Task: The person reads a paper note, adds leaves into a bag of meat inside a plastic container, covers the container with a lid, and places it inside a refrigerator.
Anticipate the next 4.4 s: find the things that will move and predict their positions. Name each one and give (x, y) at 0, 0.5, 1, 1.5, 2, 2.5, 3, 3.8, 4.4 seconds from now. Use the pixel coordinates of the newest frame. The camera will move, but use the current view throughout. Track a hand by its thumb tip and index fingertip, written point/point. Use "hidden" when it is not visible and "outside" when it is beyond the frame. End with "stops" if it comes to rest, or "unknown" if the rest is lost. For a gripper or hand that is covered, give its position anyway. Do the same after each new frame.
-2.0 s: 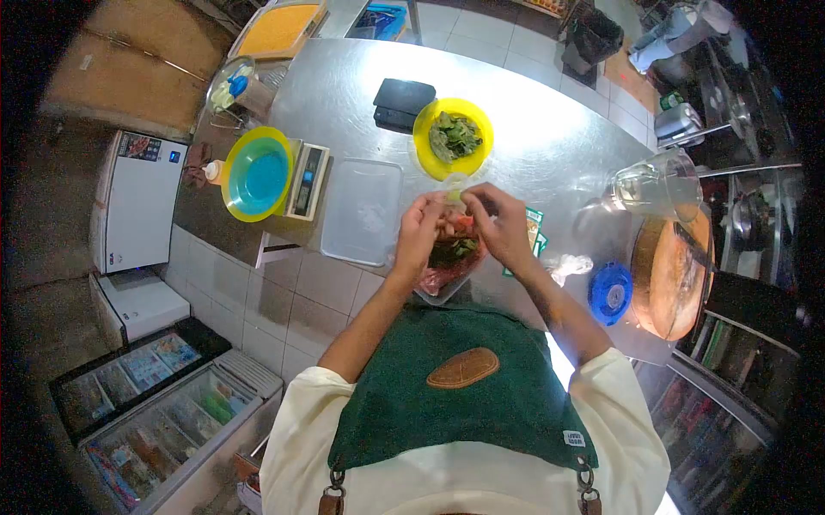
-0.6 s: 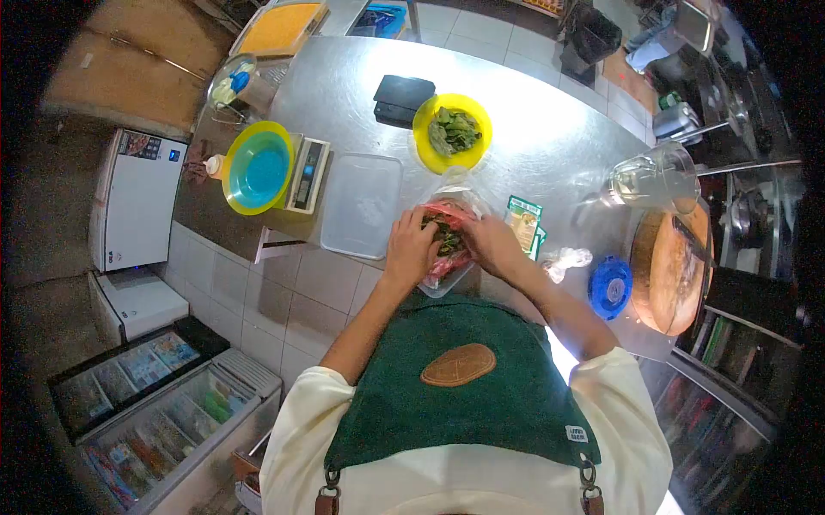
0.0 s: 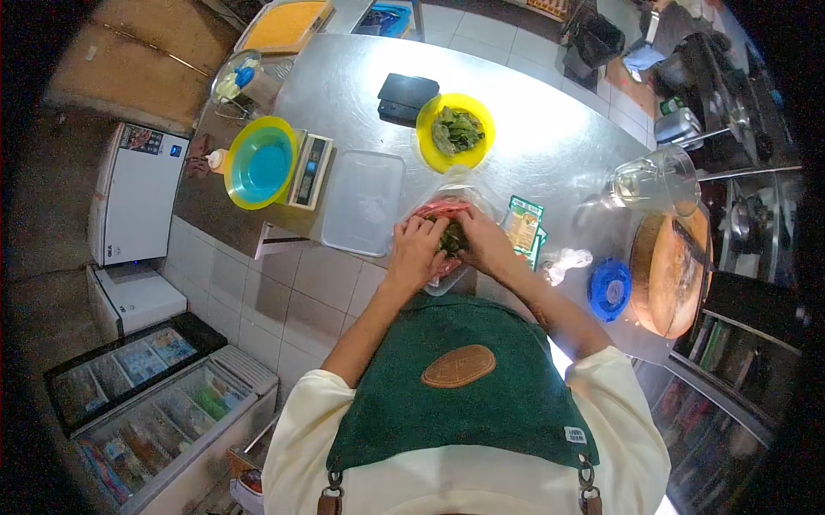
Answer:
left hand: (440, 250)/(446, 216) (429, 253)/(430, 210) (416, 258)/(408, 217) (422, 257)/(415, 216) (418, 252)/(415, 225) (418, 244)/(416, 227) (413, 236)/(405, 220) (436, 224)/(436, 223) (429, 210)/(429, 215)
right hand: (460, 243)/(454, 210) (445, 247)/(434, 212) (449, 233)/(433, 216) (444, 246)/(428, 206) (476, 221)/(460, 200) (467, 227)/(457, 205) (467, 228)/(460, 213) (447, 218)/(445, 212) (452, 203)/(452, 198)

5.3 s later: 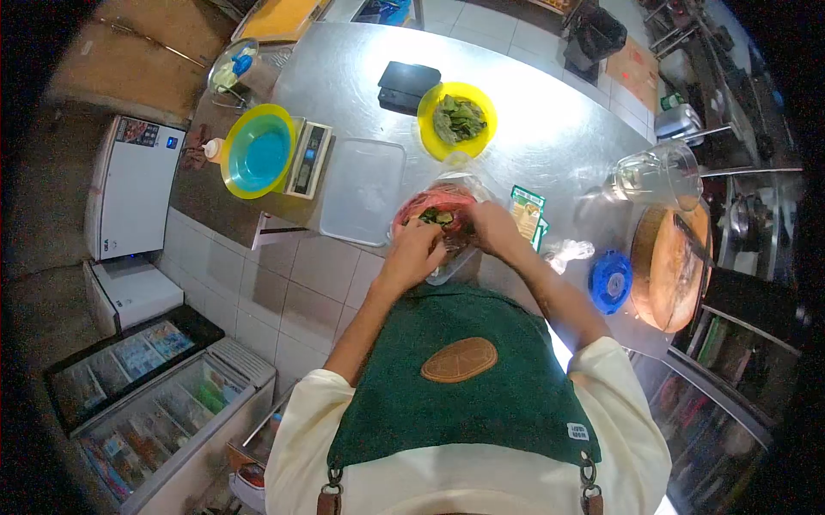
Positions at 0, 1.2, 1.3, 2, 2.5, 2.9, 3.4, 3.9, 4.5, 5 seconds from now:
left hand: (441, 244)/(438, 235) (426, 229)/(420, 230) (424, 229)/(418, 231) (424, 233)/(417, 233) (425, 230)/(418, 233) (423, 230)/(417, 231) (426, 222)/(425, 218) (414, 222)/(413, 221) (408, 221)/(406, 221) (413, 215)/(414, 213)
right hand: (466, 226)/(473, 218) (449, 203)/(442, 195) (454, 201)/(448, 191) (460, 222)/(455, 210) (450, 232)/(448, 218) (456, 213)/(454, 200) (454, 215)/(454, 210) (451, 218)/(445, 199) (445, 216)/(437, 200) (444, 210)/(442, 204)

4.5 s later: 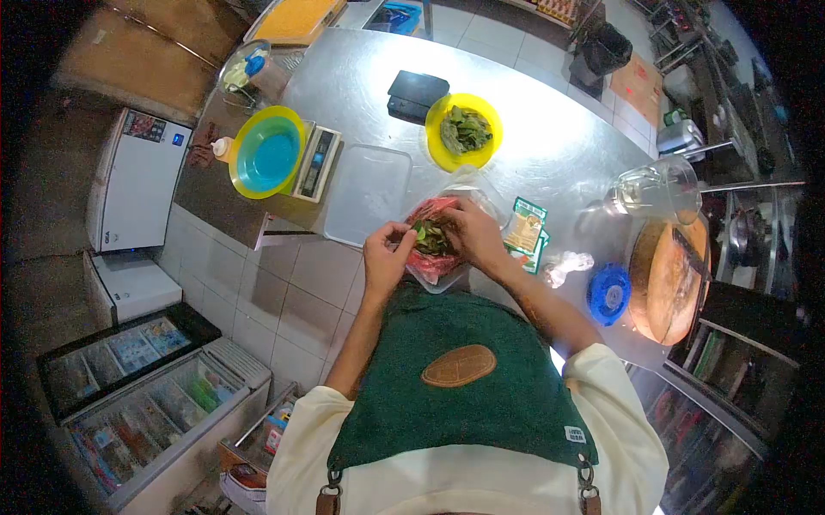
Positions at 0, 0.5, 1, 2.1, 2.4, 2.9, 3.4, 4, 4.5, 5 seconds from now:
small green leaf sprig: (420, 233) (427, 220) (435, 220) (441, 224) (438, 232) (435, 227) (439, 221) (447, 209) (472, 131) hidden
left hand: (412, 228)/(411, 228) (418, 222)/(419, 220) (429, 225)/(429, 219) (435, 224)/(438, 224) (429, 226)/(433, 231) (433, 231)/(434, 234) (437, 224)/(438, 226) (442, 212)/(444, 199) (421, 212)/(420, 201) (432, 237)/(430, 218)
right hand: (450, 224)/(442, 209) (449, 218)/(447, 213) (445, 218)/(439, 208) (445, 223)/(442, 214) (441, 233)/(435, 217) (444, 232)/(438, 219) (445, 227)/(442, 222) (457, 208)/(449, 202) (478, 132)/(478, 124) (468, 214)/(458, 206)

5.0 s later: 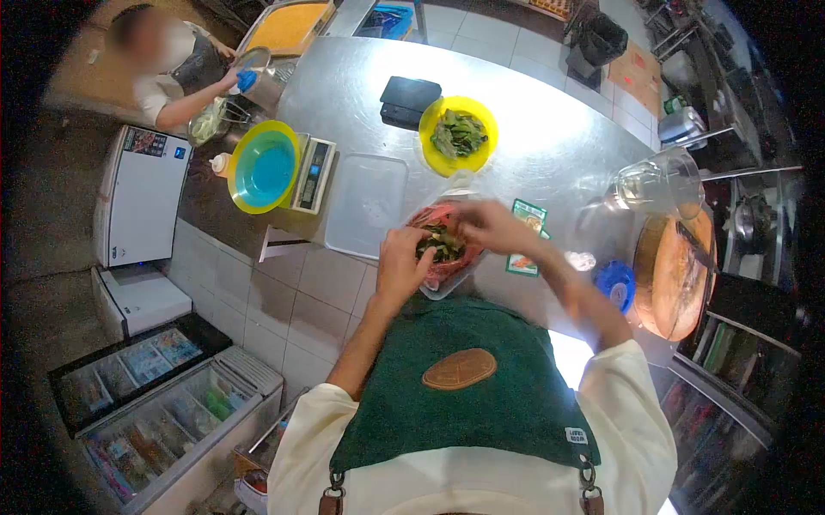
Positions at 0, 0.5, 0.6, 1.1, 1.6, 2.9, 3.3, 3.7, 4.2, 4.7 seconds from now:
bright green leaf sprig: hidden hidden hidden hidden hidden hidden hidden (440, 226) (430, 223) (413, 222)
left hand: (429, 244)/(426, 226) (435, 252)/(434, 224) (430, 247)/(424, 220) (423, 250)/(428, 220) (427, 258)/(430, 244) (432, 254)/(429, 219) (431, 252)/(428, 222) (429, 232)/(427, 223) (420, 218)/(417, 217) (400, 216)/(395, 214)
right hand: (463, 220)/(453, 213) (451, 244)/(432, 218) (450, 244)/(433, 219) (458, 255)/(448, 232) (462, 239)/(464, 230) (446, 241)/(437, 215) (443, 235)/(437, 217) (452, 227)/(440, 211) (461, 220)/(446, 204) (450, 238)/(447, 230)

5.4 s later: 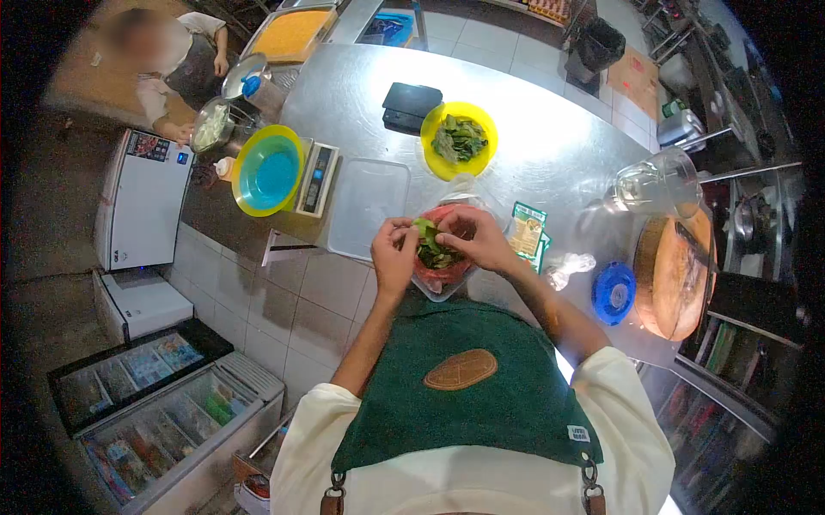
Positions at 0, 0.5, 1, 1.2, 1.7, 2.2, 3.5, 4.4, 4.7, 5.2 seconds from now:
translucent plastic lid: (369, 209) (369, 209) (369, 209) (369, 209) (369, 209) (369, 209) (352, 244) (449, 236) stops
bright green leaf sprig: (425, 229) (437, 230) (438, 234) (436, 230) (440, 226) (446, 197) hidden hidden hidden hidden
left hand: (412, 223)/(409, 221) (428, 223)/(428, 221) (432, 224)/(431, 225) (430, 224)/(429, 226) (438, 225)/(437, 228) (426, 206)/(440, 215) (310, 283)/(316, 280) (417, 271)/(417, 277) (408, 264)/(404, 272) (412, 271)/(405, 264)
right hand: (439, 235)/(444, 229) (440, 231)/(441, 217) (444, 242)/(442, 221) (446, 245)/(445, 234) (447, 242)/(449, 234) (458, 203)/(456, 194) (505, 203)/(501, 194) (514, 209)/(517, 209) (512, 213)/(517, 212) (513, 219)/(519, 221)

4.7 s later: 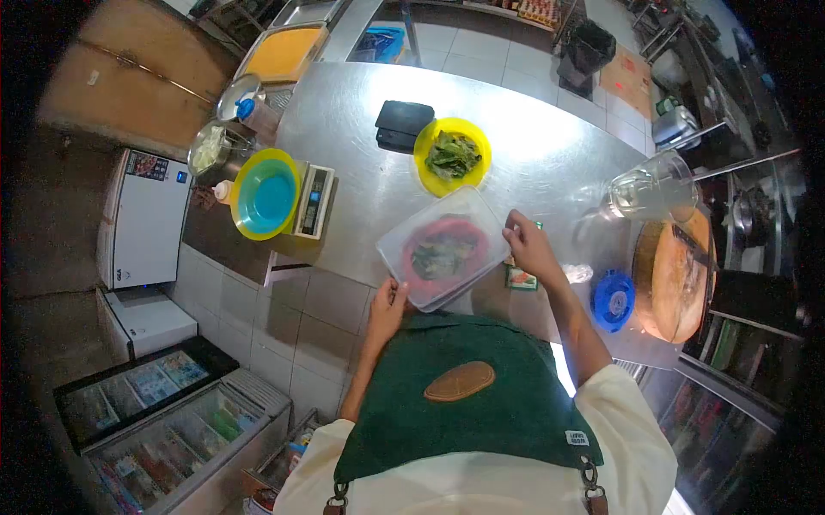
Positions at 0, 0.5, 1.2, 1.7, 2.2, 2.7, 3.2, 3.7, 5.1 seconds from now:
translucent plastic lid: (443, 248) (446, 249) (444, 256) (438, 266) (439, 267) (432, 264) (440, 267) (451, 250) (451, 250)
crumpled clear plastic wrapper: (576, 273) (576, 273) (576, 273) (576, 273) (576, 273) (576, 273) (559, 287) (557, 262) hidden
left hand: (406, 282)/(403, 290) (410, 289)/(404, 283) (389, 256)/(385, 248) (382, 241)/(383, 238) (385, 240)/(383, 239) (377, 237)/(377, 242) (380, 263)/(386, 267) (371, 311)/(365, 314) (255, 454)/(260, 456)
right hand: (506, 229)/(512, 227) (508, 234)/(514, 236) (492, 198)/(494, 203) (476, 194)/(477, 203) (462, 200)/(467, 210) (477, 198)/(481, 201) (547, 289)/(566, 265) (551, 249)/(541, 248) (289, 351)/(296, 346)

